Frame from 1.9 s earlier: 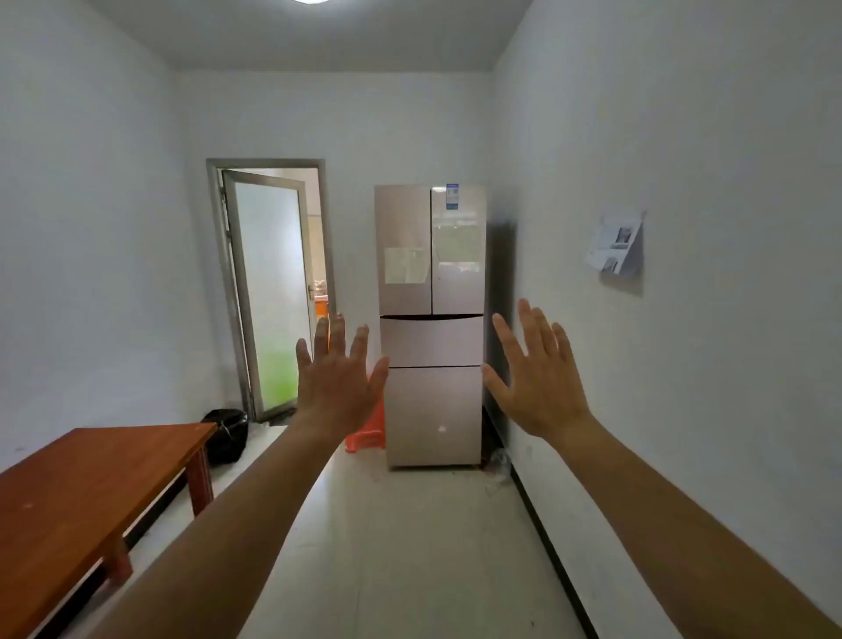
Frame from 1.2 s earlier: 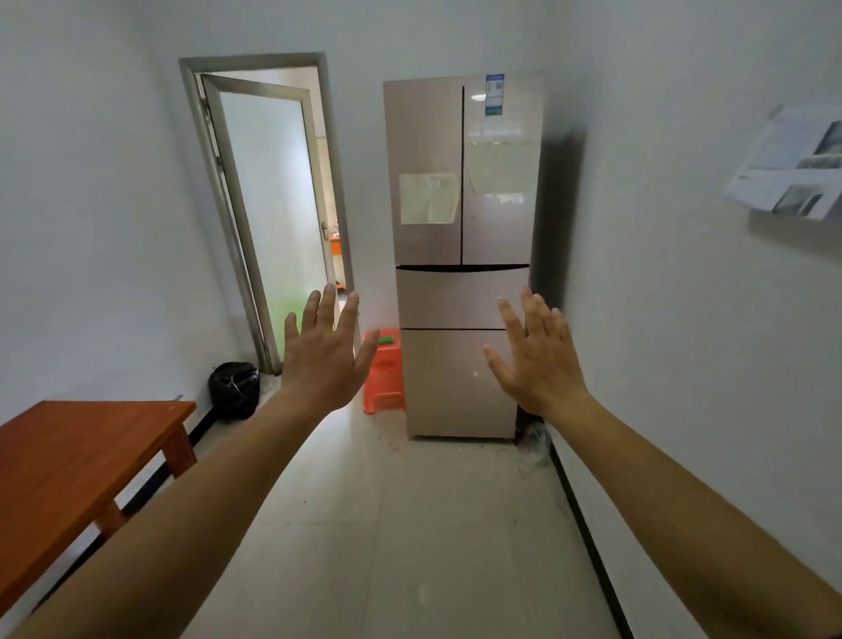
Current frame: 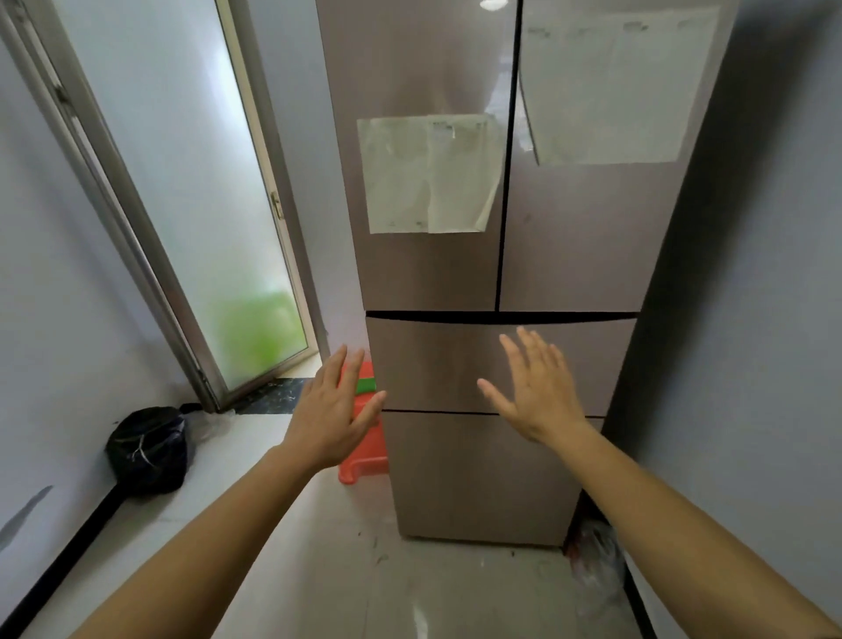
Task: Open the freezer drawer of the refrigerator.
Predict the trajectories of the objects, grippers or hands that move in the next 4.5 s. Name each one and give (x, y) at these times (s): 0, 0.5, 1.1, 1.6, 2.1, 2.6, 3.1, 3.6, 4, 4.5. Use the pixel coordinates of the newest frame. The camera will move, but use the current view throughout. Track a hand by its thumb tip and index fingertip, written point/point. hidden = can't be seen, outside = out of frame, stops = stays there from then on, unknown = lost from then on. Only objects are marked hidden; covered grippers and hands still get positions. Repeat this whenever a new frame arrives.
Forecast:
middle freezer door: (493, 366) (493, 366) (496, 375) (508, 393) (594, 490) (666, 482) (751, 545) (709, 473) stops
left hand: (383, 389)/(358, 345) (378, 320)/(357, 304) (377, 322)/(369, 336) (419, 404)/(406, 403) (566, 436)/(585, 458) (705, 455)/(703, 478) (520, 367)/(513, 368) (450, 324)/(435, 317) (430, 366)/(418, 337) (431, 338)/(413, 346)
right hand: (483, 379)/(507, 333) (434, 337)/(443, 309) (422, 339)/(443, 339) (468, 378)/(484, 356) (622, 471)/(615, 466) outside (604, 418)/(632, 401) (489, 356)/(495, 350) (488, 338)/(488, 333) (484, 333)/(483, 331)

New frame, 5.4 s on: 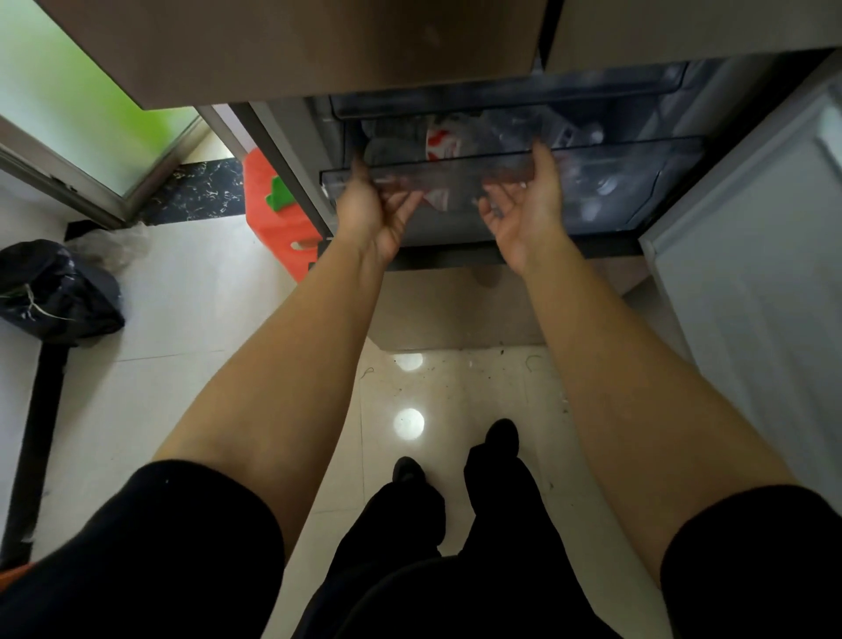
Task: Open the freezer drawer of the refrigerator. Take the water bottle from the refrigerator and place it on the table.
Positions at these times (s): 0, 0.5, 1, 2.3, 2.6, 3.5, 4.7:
clear plastic freezer drawer: (507, 178) (513, 232) (506, 245) (495, 245) stops
clear water bottle with red label: (428, 142) (428, 142) (428, 142) (455, 240) (453, 241) (360, 204) outside
clear water bottle with red label: (529, 130) (529, 130) (529, 130) (529, 130) (539, 214) (542, 205) (63, 525)
left hand: (367, 160)/(390, 168) (364, 262)/(399, 264) (366, 276)/(394, 343) (457, 273)/(469, 203) (454, 270)/(464, 205) (396, 233)/(352, 175) outside
right hand: (526, 146)/(503, 156) (529, 252)/(511, 265) (561, 271)/(527, 319) (585, 269)/(604, 235) (579, 256)/(602, 226) (525, 206)/(574, 178) outside

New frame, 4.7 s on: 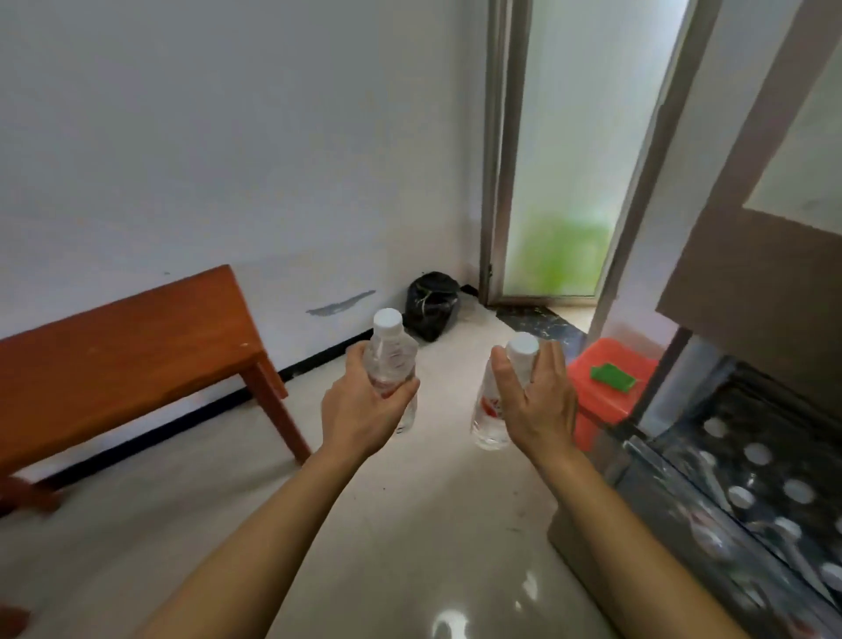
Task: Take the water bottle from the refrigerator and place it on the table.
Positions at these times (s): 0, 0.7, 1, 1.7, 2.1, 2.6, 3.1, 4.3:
clear water bottle with red label: (391, 369) outside outside outside outside outside outside hidden
clear water bottle with red label: (501, 393) (84, 390) (42, 352) outside outside outside outside hidden
left hand: (416, 376)/(375, 344) outside outside outside outside outside outside (94, 244)/(109, 208)
right hand: (500, 351)/(517, 355) (17, 350)/(56, 344) outside/(15, 308) outside outside outside outside (142, 269)/(165, 237)

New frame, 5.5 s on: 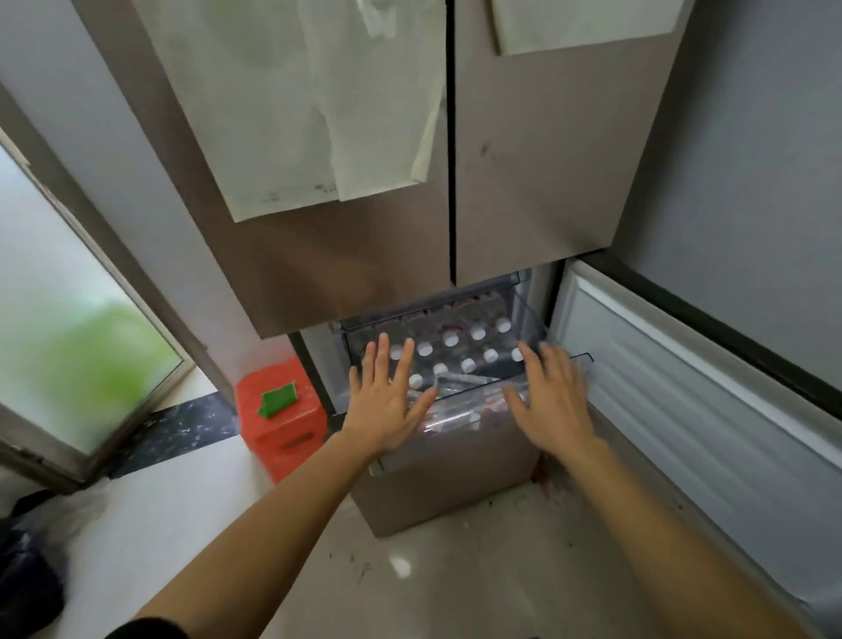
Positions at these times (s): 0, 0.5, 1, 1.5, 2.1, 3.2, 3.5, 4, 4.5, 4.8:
clear water bottle with red label: hidden (428, 392) (422, 399) (424, 382) (415, 352) outside hidden hidden hidden hidden
clear water bottle with red label: (468, 386) (468, 386) (468, 386) (487, 359) (499, 344) (102, 552) outside hidden hidden hidden
left hand: (432, 387)/(408, 338) (438, 383)/(446, 337) (437, 411)/(447, 374) (437, 402)/(440, 367) (431, 364)/(412, 346) outside unknown
right hand: (506, 384)/(524, 345) (503, 351)/(503, 341) (496, 399)/(502, 391) (503, 366)/(503, 352) (489, 362)/(492, 346) (65, 636)/(17, 557) unknown

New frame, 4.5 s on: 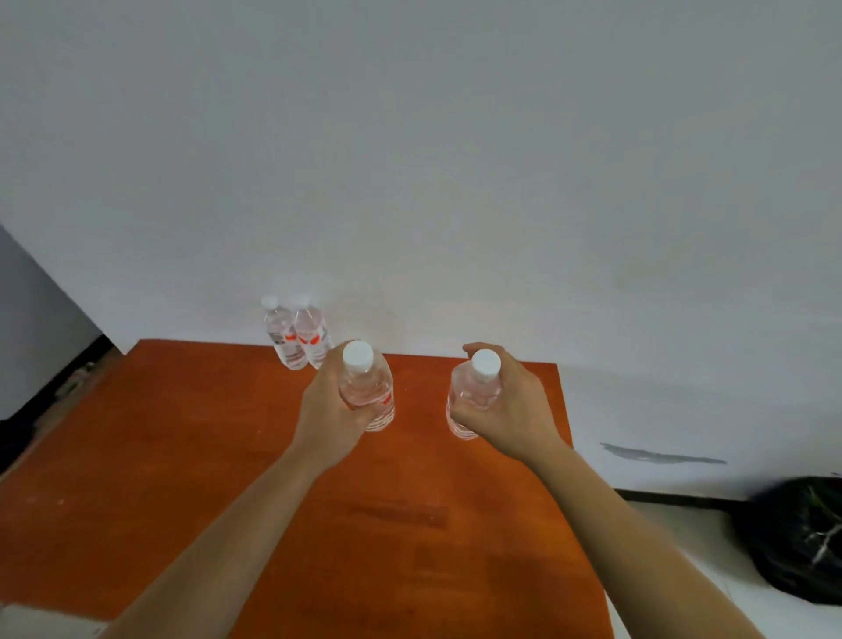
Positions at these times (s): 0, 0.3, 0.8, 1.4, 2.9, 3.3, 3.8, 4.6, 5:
clear water bottle with red label: (367, 386) (342, 336) (352, 320) (348, 320) hidden hidden hidden hidden hidden
clear water bottle with red label: (474, 393) (411, 345) (396, 325) (389, 328) hidden hidden hidden hidden hidden
left hand: (391, 403)/(366, 347) (356, 355)/(345, 314) (358, 331)/(355, 304) (350, 333)/(345, 298) outside unknown
right hand: (454, 407)/(465, 350) (395, 345)/(410, 313) (382, 321)/(398, 304) (372, 326)/(400, 301) outside unknown

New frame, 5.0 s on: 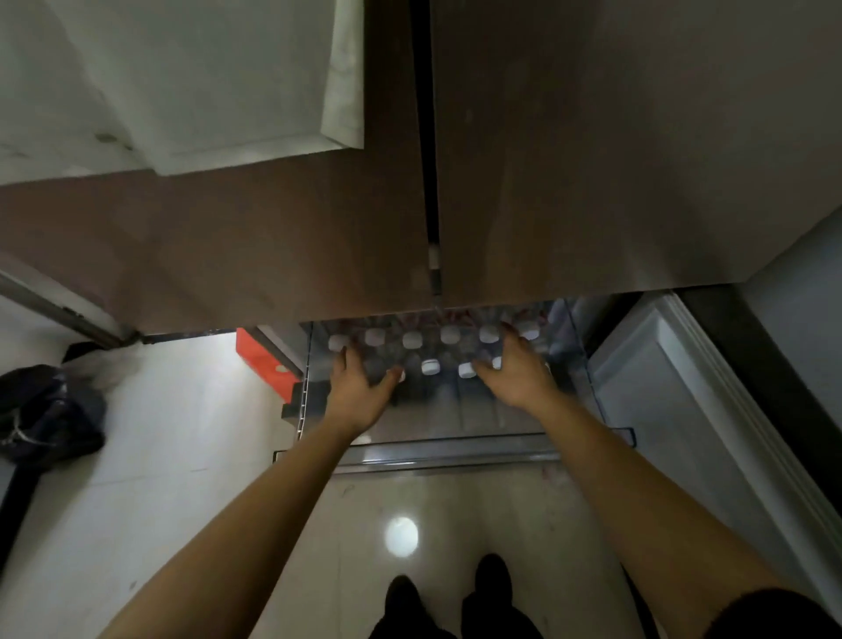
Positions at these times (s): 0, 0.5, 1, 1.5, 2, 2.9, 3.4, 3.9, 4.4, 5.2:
clear water bottle with red label: hidden (367, 336) (370, 353) (343, 390) (359, 394) (210, 421) outside hidden hidden hidden
clear water bottle with red label: hidden (501, 341) (489, 341) (487, 361) (462, 399) (343, 395) outside hidden hidden hidden
left hand: (406, 365)/(362, 331) (383, 337)/(364, 326) (396, 378)/(345, 357) (359, 388)/(329, 385) (371, 383)/(340, 363) (236, 417)/(170, 405) unknown
right hand: (472, 361)/(495, 323) (479, 352)/(501, 318) (465, 352)/(511, 344) (480, 337)/(506, 350) (441, 390)/(469, 374) (318, 422)/(323, 359) outside unknown

